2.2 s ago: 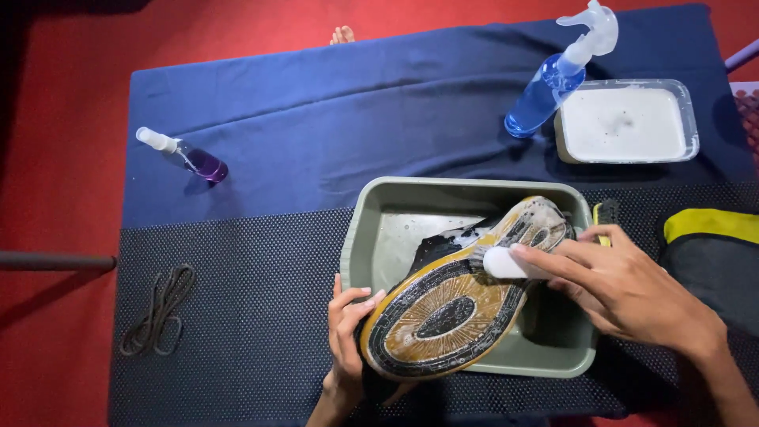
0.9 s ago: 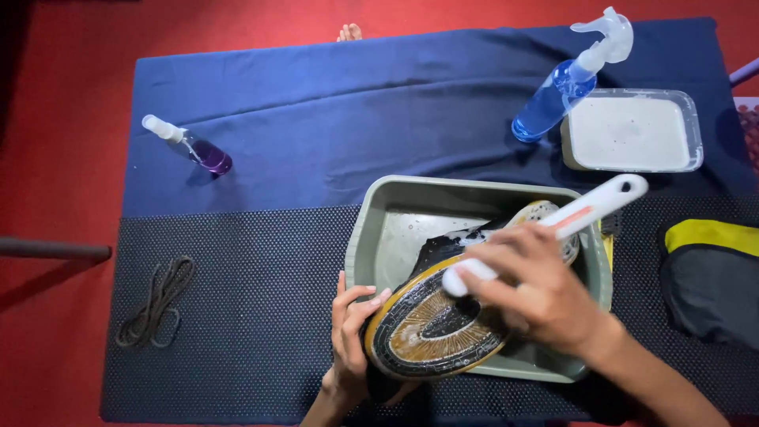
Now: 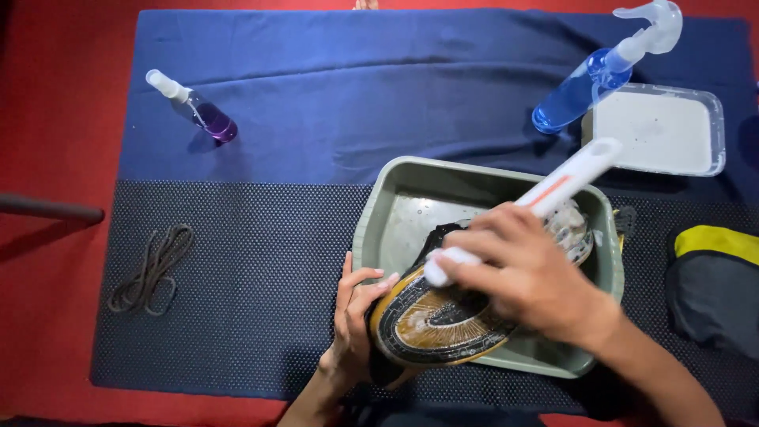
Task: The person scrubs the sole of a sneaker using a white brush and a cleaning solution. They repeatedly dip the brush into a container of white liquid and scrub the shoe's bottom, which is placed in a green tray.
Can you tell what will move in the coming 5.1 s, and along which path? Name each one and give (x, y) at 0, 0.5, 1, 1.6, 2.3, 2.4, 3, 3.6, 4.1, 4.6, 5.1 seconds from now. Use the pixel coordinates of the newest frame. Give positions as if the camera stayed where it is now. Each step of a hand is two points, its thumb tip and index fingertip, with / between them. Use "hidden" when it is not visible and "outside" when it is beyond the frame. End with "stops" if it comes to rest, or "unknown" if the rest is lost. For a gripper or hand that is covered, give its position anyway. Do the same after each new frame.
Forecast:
black sneaker with yellow sole: (467, 299) (477, 289) (468, 294) (471, 286) (476, 284) (479, 281) (468, 281) (472, 272) (479, 274) stops
white scrub brush with orange stripe: (524, 211) (495, 211) (488, 193) (453, 214) (451, 288) (448, 260) (497, 259) (538, 263) (577, 263) (541, 313) (577, 282)
left hand: (422, 355)/(383, 291) (419, 346)/(378, 290) (419, 355)/(380, 293) (423, 357)/(372, 288) (388, 338)/(380, 292) (394, 338)/(378, 289) (411, 346)/(381, 294) (419, 354)/(381, 292) (431, 363)/(383, 291) (417, 353)/(383, 295) (431, 357)/(385, 292)
right hand: (464, 269)/(442, 255) (437, 285)/(410, 283) (421, 273)/(400, 259) (398, 308)/(378, 312) (405, 395)/(400, 383) (391, 355)/(382, 356) (418, 343)/(399, 341) (433, 318)/(408, 314) (487, 309)/(465, 293) (448, 363)/(420, 360) (500, 314)/(466, 319)

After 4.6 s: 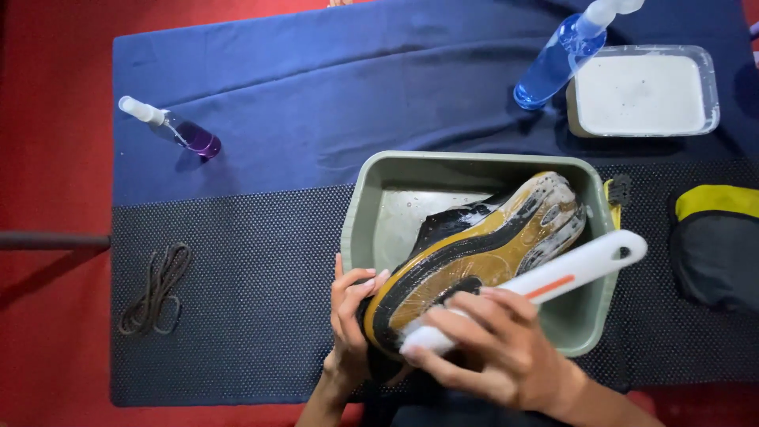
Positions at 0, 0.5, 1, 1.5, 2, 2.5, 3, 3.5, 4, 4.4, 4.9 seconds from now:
white scrub brush with orange stripe: (527, 294) (560, 259) (581, 278) (588, 291) (624, 265) (635, 248) (646, 231) (648, 225) (643, 217) (630, 225) (629, 225)
left hand: (410, 346)/(372, 292) (426, 349)/(374, 289) (414, 323)/(374, 288) (421, 334)/(375, 290) (386, 297)/(372, 288) (386, 300)/(371, 286) (389, 304)/(370, 288) (417, 328)/(373, 287) (424, 337)/(374, 286) (387, 302)/(372, 286) (431, 339)/(375, 289)
right hand: (438, 354)/(409, 353) (486, 299)/(453, 308) (504, 321)/(477, 328) (491, 326)/(480, 343) (556, 310)/(528, 315) (571, 311)/(529, 283) (569, 280)/(534, 257) (576, 272)/(529, 250) (572, 260)/(530, 237) (542, 280)/(497, 255) (545, 288)/(493, 257)

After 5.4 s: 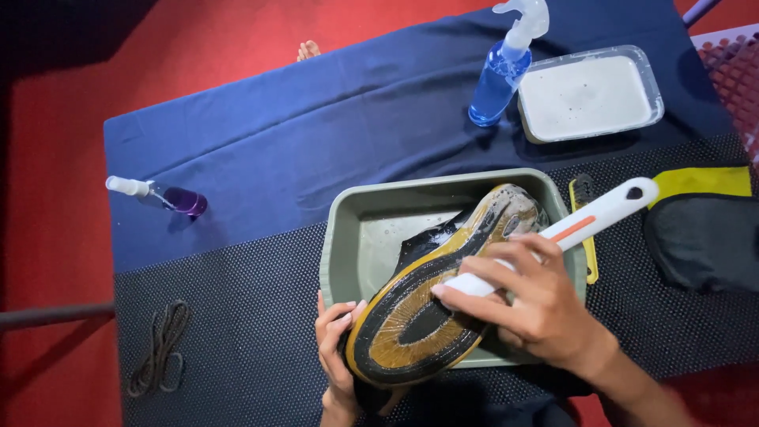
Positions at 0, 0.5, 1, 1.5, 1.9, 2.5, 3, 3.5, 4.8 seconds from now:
white scrub brush with orange stripe: (550, 242) (528, 246) (523, 236) (509, 214) (486, 261) (524, 257) (558, 295) (588, 273) (584, 265)
left hand: (396, 353)/(348, 323) (400, 359)/(351, 323) (399, 356)/(349, 325) (389, 347)/(350, 322) (371, 335)/(350, 324) (390, 348)/(350, 323) (371, 332)/(350, 323) (409, 371)/(352, 323) (377, 334)/(349, 322)
right hand: (491, 320)/(440, 290) (472, 305)/(431, 296) (453, 303)/(417, 291) (448, 273)/(413, 271) (417, 326)/(384, 338) (452, 315)/(424, 316) (505, 343)/(462, 355) (518, 337)/(489, 319) (504, 321)/(494, 311)

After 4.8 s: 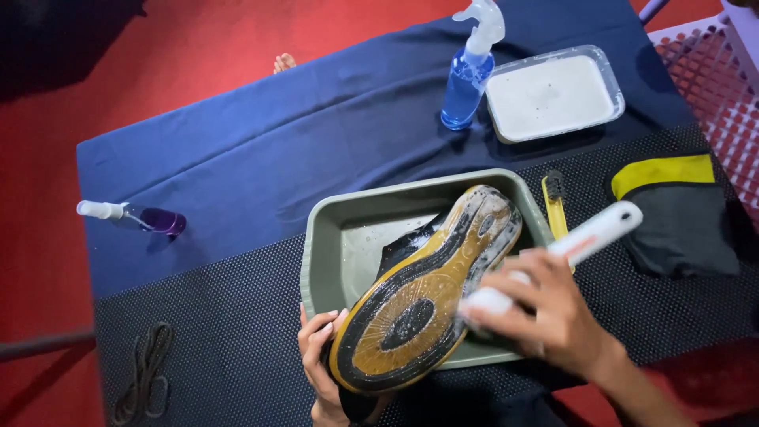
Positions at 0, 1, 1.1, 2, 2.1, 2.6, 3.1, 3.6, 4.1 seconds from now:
black sneaker with yellow sole: (425, 289) (435, 296) (436, 297) (439, 284) (436, 280) (407, 285) (396, 289) (379, 291) (382, 293)
white scrub brush with orange stripe: (553, 259) (632, 106) (620, 105) (617, 99) (616, 99) (610, 93) (607, 92) (617, 87) (610, 94)
left hand: (360, 341)/(331, 331) (353, 342)/(336, 331) (356, 342)/(336, 331) (362, 366)/(309, 304) (361, 367)/(307, 300) (324, 336)/(296, 307) (328, 323)/(272, 308) (332, 328)/(288, 304) (337, 329)/(295, 308)
right hand: (481, 319)/(470, 309) (577, 117)/(569, 97) (594, 117)/(597, 96) (658, 119)/(658, 104) (650, 127)/(650, 103) (609, 115)/(624, 102) (588, 114)/(613, 103) (604, 104)/(617, 93) (599, 107)/(614, 99)

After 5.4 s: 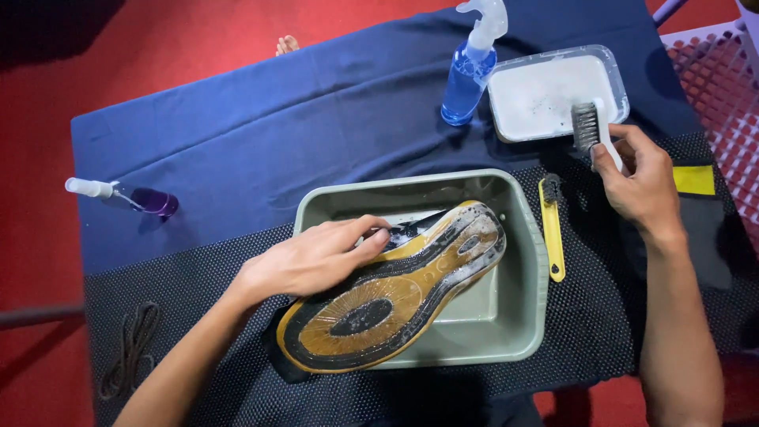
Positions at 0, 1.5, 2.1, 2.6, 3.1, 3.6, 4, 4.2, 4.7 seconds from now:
black sneaker with yellow sole: (391, 291) (429, 300) (429, 300) (429, 300) (476, 279) (417, 287) (347, 284) (329, 290) (374, 292)
white scrub brush with orange stripe: (605, 148) (596, 184) (601, 179) (605, 181) (604, 195) (558, 170) (545, 156) (571, 187) (531, 151)
green plastic tray: (420, 269) (428, 276) (427, 273) (445, 300) (445, 300) (445, 300) (445, 300) (445, 300) (417, 276)
left hand: (385, 235)/(389, 236) (376, 205)/(351, 214) (383, 329)/(369, 303) (425, 423)/(441, 415) (395, 341)/(365, 229) (368, 351)/(322, 262) (353, 354)/(279, 291) (353, 362)/(273, 303) (392, 395)/(338, 342)
right hand: (597, 148)/(600, 135) (583, 173)/(577, 181) (582, 169)/(576, 170) (592, 163)/(584, 171) (588, 211)/(570, 173) (534, 185)/(523, 163) (523, 139)/(514, 127) (546, 195)/(543, 166) (511, 163)/(506, 129)

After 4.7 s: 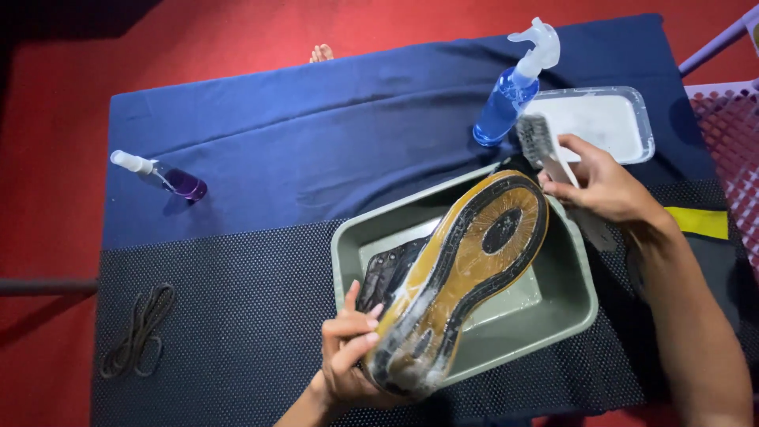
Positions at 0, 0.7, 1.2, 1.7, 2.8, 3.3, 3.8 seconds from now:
black sneaker with yellow sole: (453, 281) (471, 284) (487, 285) (486, 289) (458, 272) (441, 274) (436, 278)
white scrub brush with orange stripe: (563, 178) (561, 179) (561, 176) (555, 178) (523, 299) (515, 253) (513, 273)
green plastic tray: (465, 279) (471, 279) (473, 279) (471, 279) (473, 262) stops
left hand: (419, 397)/(372, 338) (429, 386)/(388, 350) (468, 388)/(396, 338) (453, 389)/(383, 352) (440, 401)/(407, 281) (443, 394)/(398, 308) (442, 394)/(399, 311)
right hand: (544, 187)/(540, 155) (541, 194)/(545, 157) (540, 187)/(541, 150) (539, 187)/(544, 153) (520, 375)/(468, 362) (472, 329)/(455, 305) (476, 350)/(467, 351)

